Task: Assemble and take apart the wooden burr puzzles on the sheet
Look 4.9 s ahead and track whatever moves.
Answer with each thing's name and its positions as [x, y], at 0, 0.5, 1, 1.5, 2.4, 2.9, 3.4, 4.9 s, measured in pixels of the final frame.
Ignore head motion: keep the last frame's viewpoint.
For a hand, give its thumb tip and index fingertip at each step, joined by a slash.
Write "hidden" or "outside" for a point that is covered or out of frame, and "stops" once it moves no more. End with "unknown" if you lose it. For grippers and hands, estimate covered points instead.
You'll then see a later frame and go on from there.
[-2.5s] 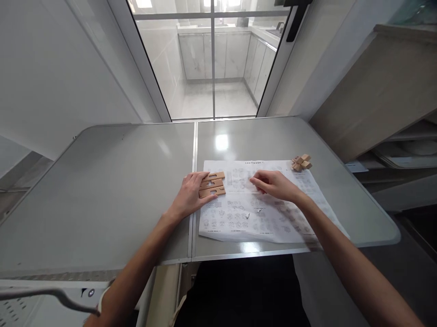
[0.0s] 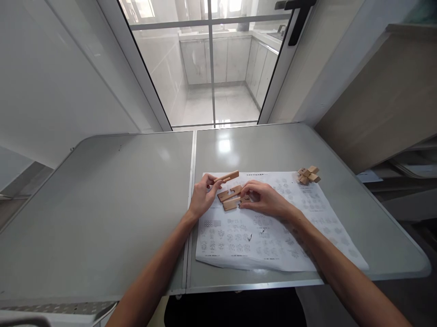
notched flat wooden puzzle piece: [235, 203] [239, 192] [236, 183] stops
left hand: [222, 180]/[219, 184] [220, 177]/[221, 177] [222, 179]/[223, 178] [224, 181]/[223, 178] [224, 183]/[226, 178] [226, 184]/[227, 179] [223, 183]/[225, 180] [228, 184]/[229, 181]
right hand: [240, 205]/[243, 200] [241, 195]/[249, 197] [238, 188]/[243, 194] [237, 188]/[243, 194] [239, 187]/[244, 195] [239, 189]/[240, 193] [237, 196]/[239, 200] [236, 195]/[232, 199]

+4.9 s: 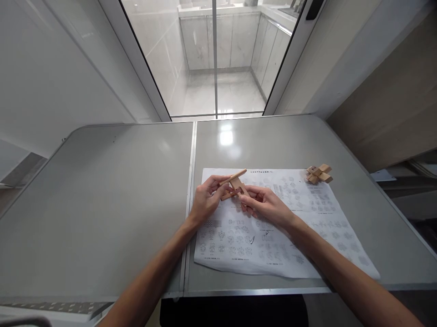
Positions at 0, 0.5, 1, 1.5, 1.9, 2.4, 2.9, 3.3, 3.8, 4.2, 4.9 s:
left hand: [230, 184]/[231, 180] [231, 184]/[232, 180] [234, 188]/[235, 184] [234, 190]/[234, 185] stops

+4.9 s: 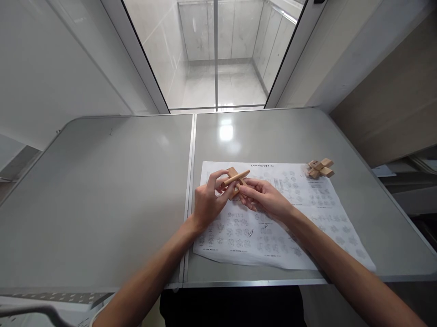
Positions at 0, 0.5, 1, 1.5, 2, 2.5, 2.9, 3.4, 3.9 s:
slotted flat wooden puzzle piece: [237, 177] [238, 176] [236, 193] [231, 201] [214, 182] [214, 183] [215, 183] [218, 185] [221, 187]
notched flat wooden puzzle piece: [236, 178] [237, 178] [238, 193] [236, 201] [225, 189] [225, 184] [226, 182] [228, 185] [229, 190]
notched flat wooden puzzle piece: [234, 193] [234, 193] [234, 193] [234, 193] [238, 188] [237, 188] [246, 178] [242, 193] [236, 194]
left hand: [235, 185]/[227, 175] [234, 183]/[223, 171] [232, 190]/[243, 176] [230, 186]/[239, 191] [210, 171]/[223, 181] [209, 170]/[220, 178] [209, 169]/[219, 175] [218, 173]/[222, 178] [226, 177]/[227, 182]
right hand: [239, 187]/[234, 194] [244, 183]/[239, 190] [246, 195]/[249, 206] [243, 201]/[243, 214] [239, 188]/[242, 177] [228, 201]/[238, 174] [239, 189]/[250, 168] [233, 209]/[252, 190] [229, 210]/[242, 199]

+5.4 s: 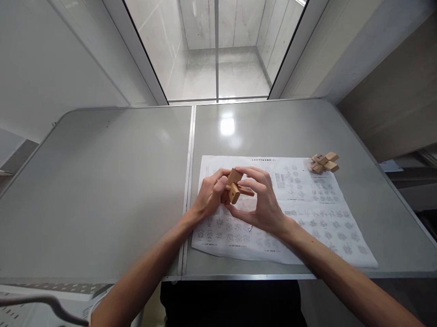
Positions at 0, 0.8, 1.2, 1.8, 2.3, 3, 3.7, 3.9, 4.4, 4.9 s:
slotted flat wooden puzzle piece: [231, 192] [232, 190] [230, 190] [234, 189] [235, 190] [243, 178] [294, 153] [293, 152] [296, 151] [298, 149]
notched flat wooden puzzle piece: [240, 190] [242, 190] [243, 188] [242, 184] [241, 186] [243, 175] [295, 152] [295, 151] [298, 155] [301, 154]
notched flat wooden puzzle piece: [231, 183] [234, 182] [236, 183] [237, 180] [238, 181] [246, 174] [292, 150] [292, 149] [299, 146] [300, 148]
left hand: [227, 174]/[235, 181] [227, 174]/[226, 183] [229, 180]/[220, 196] [226, 175]/[217, 197] [227, 176]/[218, 197] [225, 169]/[223, 185] stops
right hand: [230, 200]/[237, 187] [231, 200]/[239, 182] [234, 206]/[244, 176] [237, 200]/[241, 175] [237, 200]/[237, 172] [240, 185]/[245, 166] [275, 154]/[300, 143] [275, 154]/[300, 143] [284, 147]/[296, 150] [289, 144]/[299, 147]

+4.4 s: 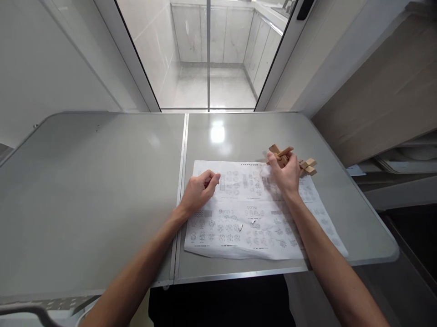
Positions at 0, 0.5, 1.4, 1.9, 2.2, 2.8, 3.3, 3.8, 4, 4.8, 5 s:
left hand: [219, 175]/[215, 188] [220, 177]/[215, 188] [220, 177]/[215, 188] [220, 177]/[215, 188] [221, 177]/[216, 189] [224, 186]/[217, 194] [222, 187]/[220, 191] [221, 188]/[220, 192] stops
right hand: [269, 154]/[279, 157] [274, 151]/[282, 154] [279, 150]/[294, 146] [279, 153]/[294, 144] [279, 155]/[295, 141] [241, 186]/[236, 188] stops

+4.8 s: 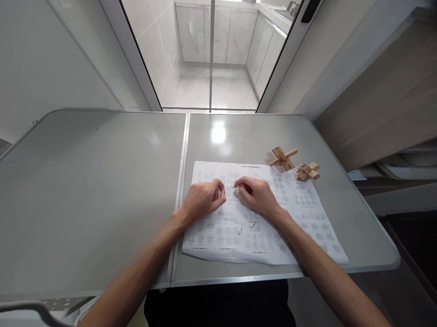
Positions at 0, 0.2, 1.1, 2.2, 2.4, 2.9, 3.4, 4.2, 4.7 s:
chunky six-piece wooden burr puzzle: [308, 172] [308, 172] [308, 172] [308, 172] [307, 170] [258, 202] [235, 201] [232, 197] [233, 205]
left hand: [221, 192]/[220, 193] [220, 192]/[219, 195] [221, 193]/[219, 195] [222, 192]/[219, 195] [222, 192]/[219, 195] [239, 213]/[234, 197] [241, 222]/[242, 199] [246, 216]/[236, 193] [248, 227]/[240, 200]
right hand: [242, 188]/[236, 191] [242, 188]/[236, 190] [242, 190]/[236, 191] [316, 168]/[321, 184] [310, 170]/[315, 189] [266, 207]/[277, 221] [242, 213]/[243, 220] [239, 206]/[234, 200] [242, 211]/[241, 207]

